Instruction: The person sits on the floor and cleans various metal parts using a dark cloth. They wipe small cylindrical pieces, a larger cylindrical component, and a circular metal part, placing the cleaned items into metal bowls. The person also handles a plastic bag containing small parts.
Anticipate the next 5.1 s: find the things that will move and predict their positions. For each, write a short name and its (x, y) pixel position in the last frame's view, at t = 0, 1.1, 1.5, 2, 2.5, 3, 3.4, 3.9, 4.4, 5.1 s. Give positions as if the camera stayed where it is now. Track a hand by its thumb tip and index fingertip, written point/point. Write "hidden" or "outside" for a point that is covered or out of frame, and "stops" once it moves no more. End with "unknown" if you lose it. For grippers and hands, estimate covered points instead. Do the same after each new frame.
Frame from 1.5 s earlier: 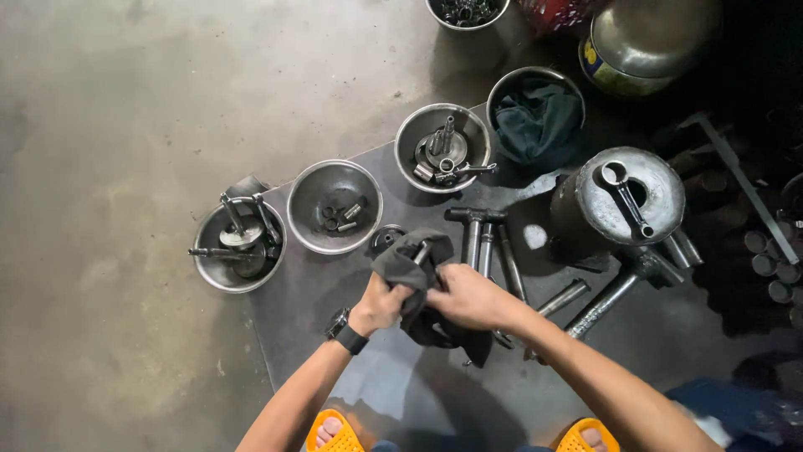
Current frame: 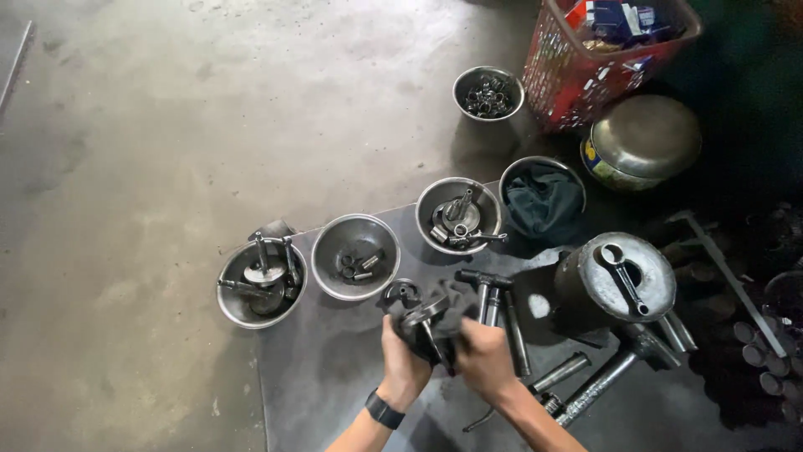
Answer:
dark grey cloth: (442, 329) (433, 344) (416, 340) (412, 339) (436, 334) (430, 342) (464, 356) (437, 360) (430, 305) (437, 354)
steel crankshaft half: (425, 314) (431, 336) (413, 312) (412, 306) (410, 325) (410, 325) (419, 341) (405, 329) (398, 328) (435, 354)
left hand: (392, 309)/(420, 300) (415, 337)/(419, 338) (397, 330)/(394, 313) (420, 339)/(419, 331) (395, 354)/(399, 335) (393, 353)/(397, 332) (380, 347)/(393, 321) (376, 338)/(380, 317) (376, 327)/(389, 315) (433, 320)/(436, 337)
right hand: (463, 329)/(463, 329) (440, 307)/(434, 317) (444, 329)/(433, 338) (440, 340)/(427, 350) (437, 324)/(437, 308) (433, 335)/(436, 322) (474, 305)/(465, 300) (449, 339)/(444, 322) (458, 365)/(440, 329) (469, 379)/(457, 347)

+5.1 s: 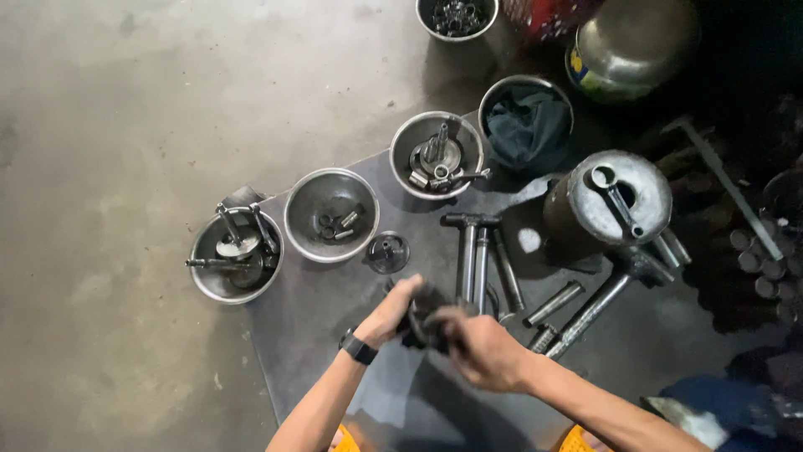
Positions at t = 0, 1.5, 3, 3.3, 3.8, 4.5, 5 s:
dark grey cloth: (427, 316) (471, 314) (408, 319) (403, 318) (404, 316) (444, 306) (474, 284)
steel crankshaft half: (424, 316) (418, 245) (319, 233) (325, 224) stops
steel crankshaft half with splined shaft: (386, 252) (386, 252) (386, 252) (386, 252) (387, 247) (387, 274) (417, 282)
left hand: (420, 281)/(426, 298) (437, 299)/(460, 296) (344, 314)/(375, 296) (340, 315)/(369, 295) (347, 317)/(372, 300) (366, 271)/(380, 260) (393, 298)/(395, 286)
right hand: (460, 339)/(445, 309) (444, 249)/(434, 236) (335, 243)/(341, 224) (345, 229)/(340, 217) (397, 260)/(391, 244) (491, 245)/(515, 251) (509, 287)/(497, 272)

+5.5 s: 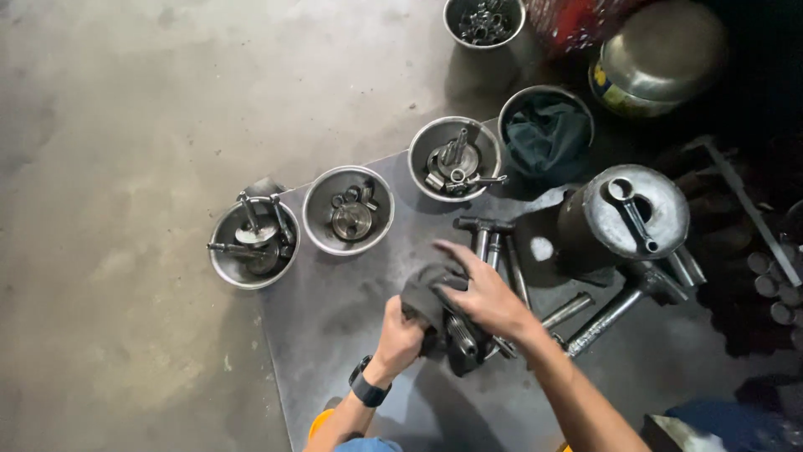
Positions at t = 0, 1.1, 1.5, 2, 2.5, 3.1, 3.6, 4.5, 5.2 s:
dark grey cloth: (433, 299) (426, 319) (434, 326) (428, 324) (416, 307) (402, 313) (479, 293) (511, 292) (465, 312)
steel crankshaft half with splined shaft: (449, 316) (426, 293) (437, 306) (425, 298) (424, 302) (402, 288) (367, 276) (398, 286) (441, 297)
left hand: (430, 318)/(436, 311) (407, 310)/(411, 306) (425, 321)/(433, 319) (415, 313)/(415, 302) (417, 316)/(413, 312) (388, 306)/(382, 293) (347, 281)/(369, 267) (387, 291)/(395, 281) (421, 309)/(421, 296)
right hand: (442, 301)/(431, 254) (451, 281)/(440, 273) (437, 288)/(438, 246) (436, 273)/(422, 257) (425, 279)/(420, 249) (421, 293)/(431, 249) (517, 289)/(507, 281) (593, 283)/(586, 266) (477, 289)/(476, 274)

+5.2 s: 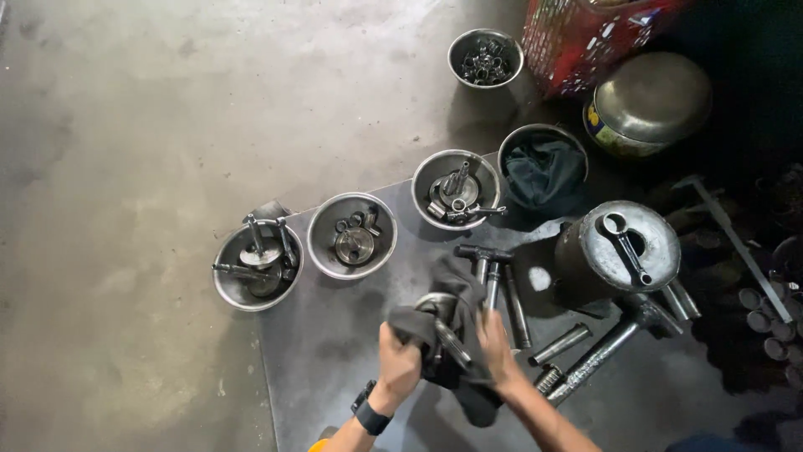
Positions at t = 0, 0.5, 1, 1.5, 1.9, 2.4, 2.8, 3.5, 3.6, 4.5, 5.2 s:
dark grey cloth: (462, 339) (426, 351) (434, 345) (437, 336) (432, 347) (455, 285) (456, 319) (488, 320) (481, 324) (434, 339) (438, 329)
steel crankshaft half with splined shaft: (439, 320) (418, 312) (430, 318) (437, 327) (433, 350) (371, 297) (376, 306) (406, 304) (416, 314) (428, 314) (422, 285)
left hand: (420, 335)/(420, 322) (403, 343)/(403, 331) (421, 332)/(428, 327) (425, 344)/(431, 340) (410, 356)/(415, 342) (351, 298)/(366, 289) (353, 308)/(369, 299) (386, 317)/(391, 307) (393, 328)/(397, 315) (418, 337)/(417, 323) (412, 303)/(417, 305)
right hand: (474, 317)/(472, 302) (454, 324)/(454, 318) (449, 321)/(450, 324) (440, 322)/(438, 318) (438, 333)/(433, 321) (503, 324)/(480, 326) (465, 343)/(469, 343) (557, 324)/(562, 317) (535, 319)/(535, 299) (451, 322)/(448, 302) (428, 289)/(428, 260)

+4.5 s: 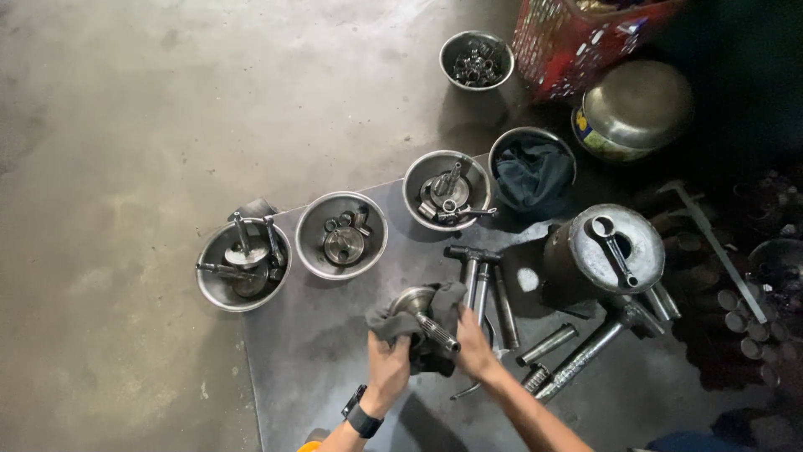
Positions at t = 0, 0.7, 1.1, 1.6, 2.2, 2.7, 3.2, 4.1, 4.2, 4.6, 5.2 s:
dark grey cloth: (424, 336) (428, 327) (447, 295) (420, 321) (439, 369) (414, 323) (416, 318) (413, 338) (408, 346) (400, 297) (430, 352)
steel crankshaft half with splined shaft: (418, 311) (413, 283) (400, 299) (438, 312) (447, 318) (436, 304) (438, 302) (407, 319) (406, 313) (418, 313) (420, 318)
left hand: (408, 334)/(407, 320) (403, 301)/(408, 302) (404, 325)/(397, 304) (432, 321)/(433, 304) (453, 348)/(441, 283) (435, 334)/(428, 284) (440, 346)/(436, 291) (397, 348)/(392, 306) (396, 344)/(396, 322) (414, 302)/(413, 314) (406, 342)/(405, 303)
right hand: (441, 319)/(439, 300) (419, 286)/(419, 257) (483, 289)/(467, 282) (441, 327)/(438, 313) (455, 343)/(452, 328) (447, 332)/(451, 304) (446, 330)/(441, 311) (457, 334)/(448, 336) (438, 352)/(431, 359) (431, 334)/(433, 317) (460, 326)/(447, 332)

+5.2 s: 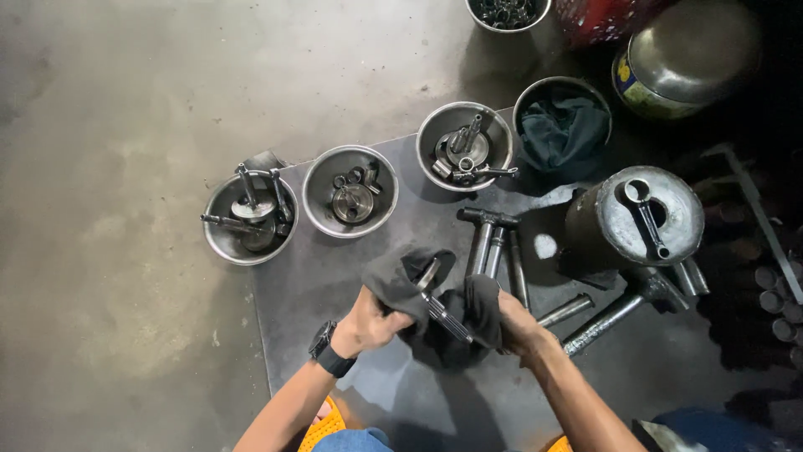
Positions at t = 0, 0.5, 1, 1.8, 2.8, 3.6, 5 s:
dark grey cloth: (439, 320) (458, 303) (419, 293) (420, 285) (427, 300) (425, 294) (439, 319)
steel crankshaft half with splined shaft: (430, 286) (407, 262) (423, 260) (421, 271) (421, 302) (411, 261) (415, 286)
left hand: (414, 311)/(415, 270) (392, 278)/(397, 268) (387, 273)/(416, 264) (409, 289)/(409, 280) (393, 296)/(403, 296) (387, 277)/(390, 275) (397, 298)/(394, 297)
right hand: (473, 294)/(458, 299) (485, 294)/(467, 292) (451, 282)/(445, 275) (454, 276)/(443, 248) (435, 271)/(421, 267) (444, 273)/(432, 275) (445, 295)/(435, 285)

